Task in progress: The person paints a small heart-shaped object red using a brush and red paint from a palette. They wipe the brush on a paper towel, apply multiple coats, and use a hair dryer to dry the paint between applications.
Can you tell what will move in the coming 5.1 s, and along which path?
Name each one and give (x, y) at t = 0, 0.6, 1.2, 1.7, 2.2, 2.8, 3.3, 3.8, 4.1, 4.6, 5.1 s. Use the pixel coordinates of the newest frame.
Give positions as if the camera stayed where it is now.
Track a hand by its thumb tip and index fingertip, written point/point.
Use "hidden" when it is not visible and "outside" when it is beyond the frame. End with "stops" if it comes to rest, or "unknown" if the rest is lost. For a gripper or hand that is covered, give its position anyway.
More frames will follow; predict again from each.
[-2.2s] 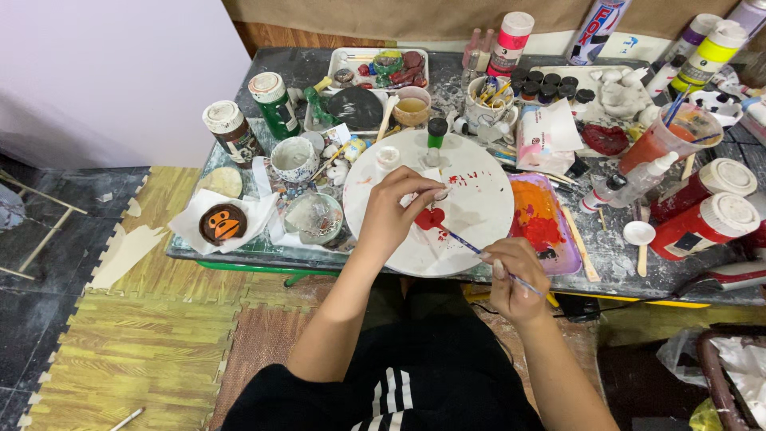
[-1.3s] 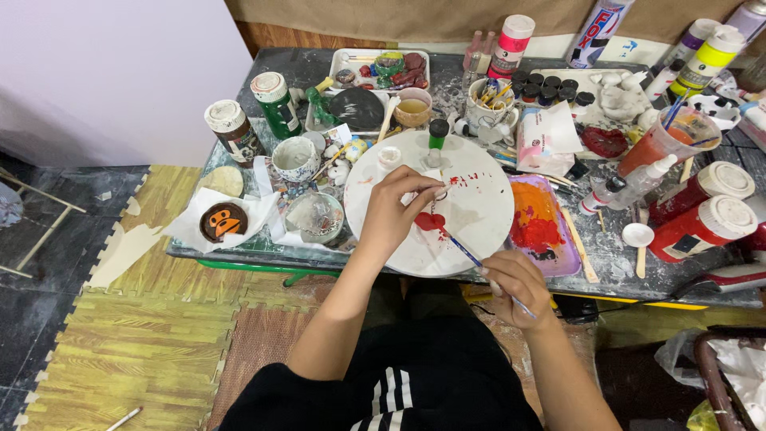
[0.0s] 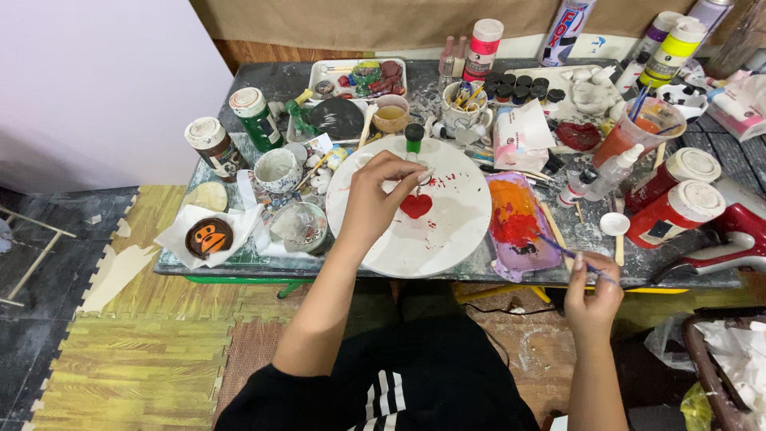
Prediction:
red heart keychain: (415, 206) (422, 176) (425, 170) (410, 160) (415, 171) (474, 155) (542, 134) (519, 173) (512, 178) (508, 183) (504, 180)
blue paintbrush: (577, 259) (562, 264) (568, 267) stops
red-stained paper towel: (419, 243) (419, 243) (419, 243) (403, 239) (415, 247) stops
left hand: (420, 178)/(423, 167) (428, 137)/(428, 129) (429, 134)/(430, 123) (414, 124)/(416, 115) (426, 142)/(431, 130) (473, 109)/(481, 95) (447, 145)/(452, 134) (473, 153)/(474, 141) (472, 162)/(479, 141) (464, 158)/(469, 149) (466, 145)/(464, 139)
right hand: (578, 262)/(584, 261) (566, 275)/(567, 264) (470, 244)/(489, 212) (433, 248)/(427, 244) (472, 211)/(466, 198) (509, 124)/(510, 117) (576, 107)/(576, 99) (546, 149)/(546, 144) (535, 158)/(536, 154) (528, 163)/(529, 160) (529, 161)/(526, 155)

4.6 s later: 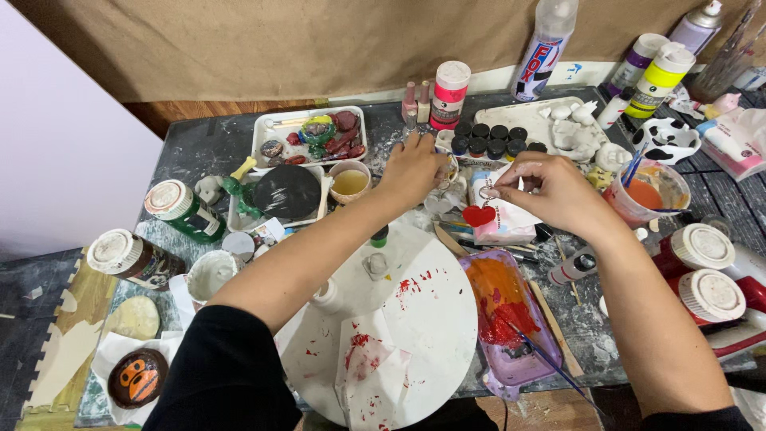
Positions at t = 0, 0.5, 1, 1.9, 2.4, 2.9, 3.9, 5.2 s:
red heart keychain: (479, 215) (473, 212) (475, 213) (442, 207) (457, 200) (440, 208) (448, 205) (430, 200)
left hand: (433, 183)/(437, 173) (432, 172)/(430, 166) (413, 156)/(403, 147) (426, 181)/(429, 166) (428, 166)/(431, 160) (425, 180)/(432, 169) (422, 171)/(418, 164) (426, 151)/(424, 151)
right hand: (498, 194)/(499, 189) (499, 189)/(495, 182) (501, 186)/(496, 179) (470, 177)/(468, 170) (486, 167)/(480, 158) (471, 173)/(467, 166) (476, 175)/(473, 169) (453, 174)/(450, 168)

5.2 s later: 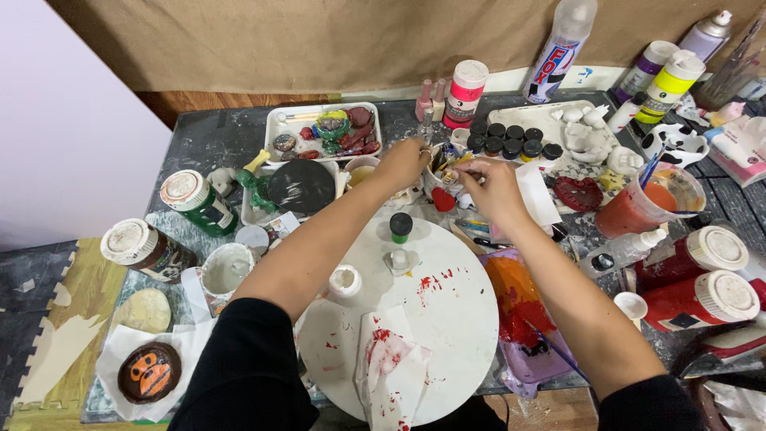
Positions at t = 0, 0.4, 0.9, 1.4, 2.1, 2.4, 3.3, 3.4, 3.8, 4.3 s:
red heart keychain: (443, 200) (440, 201) (435, 202) (428, 188) (423, 184) stops
white heart keychain: hidden hidden hidden (397, 159) (372, 140) (376, 173) (425, 318) (432, 315) (439, 311) (422, 315)
left hand: (431, 152)/(429, 151) (428, 151)/(427, 149) (429, 150)/(427, 150) (411, 123)/(414, 127) (385, 91)/(390, 94) (382, 109)/(408, 114) (377, 265)/(443, 234) (381, 268)/(446, 243) (396, 273)/(443, 260) (378, 269)/(426, 248)
right hand: (458, 175)/(455, 169) (456, 180)/(452, 172) (458, 194)/(458, 183) (450, 177)/(451, 168) (473, 164)/(479, 143) (500, 167)/(512, 156) (417, 328)/(434, 285) (421, 325)/(441, 286) (428, 318)/(428, 296) (426, 349)/(433, 297)

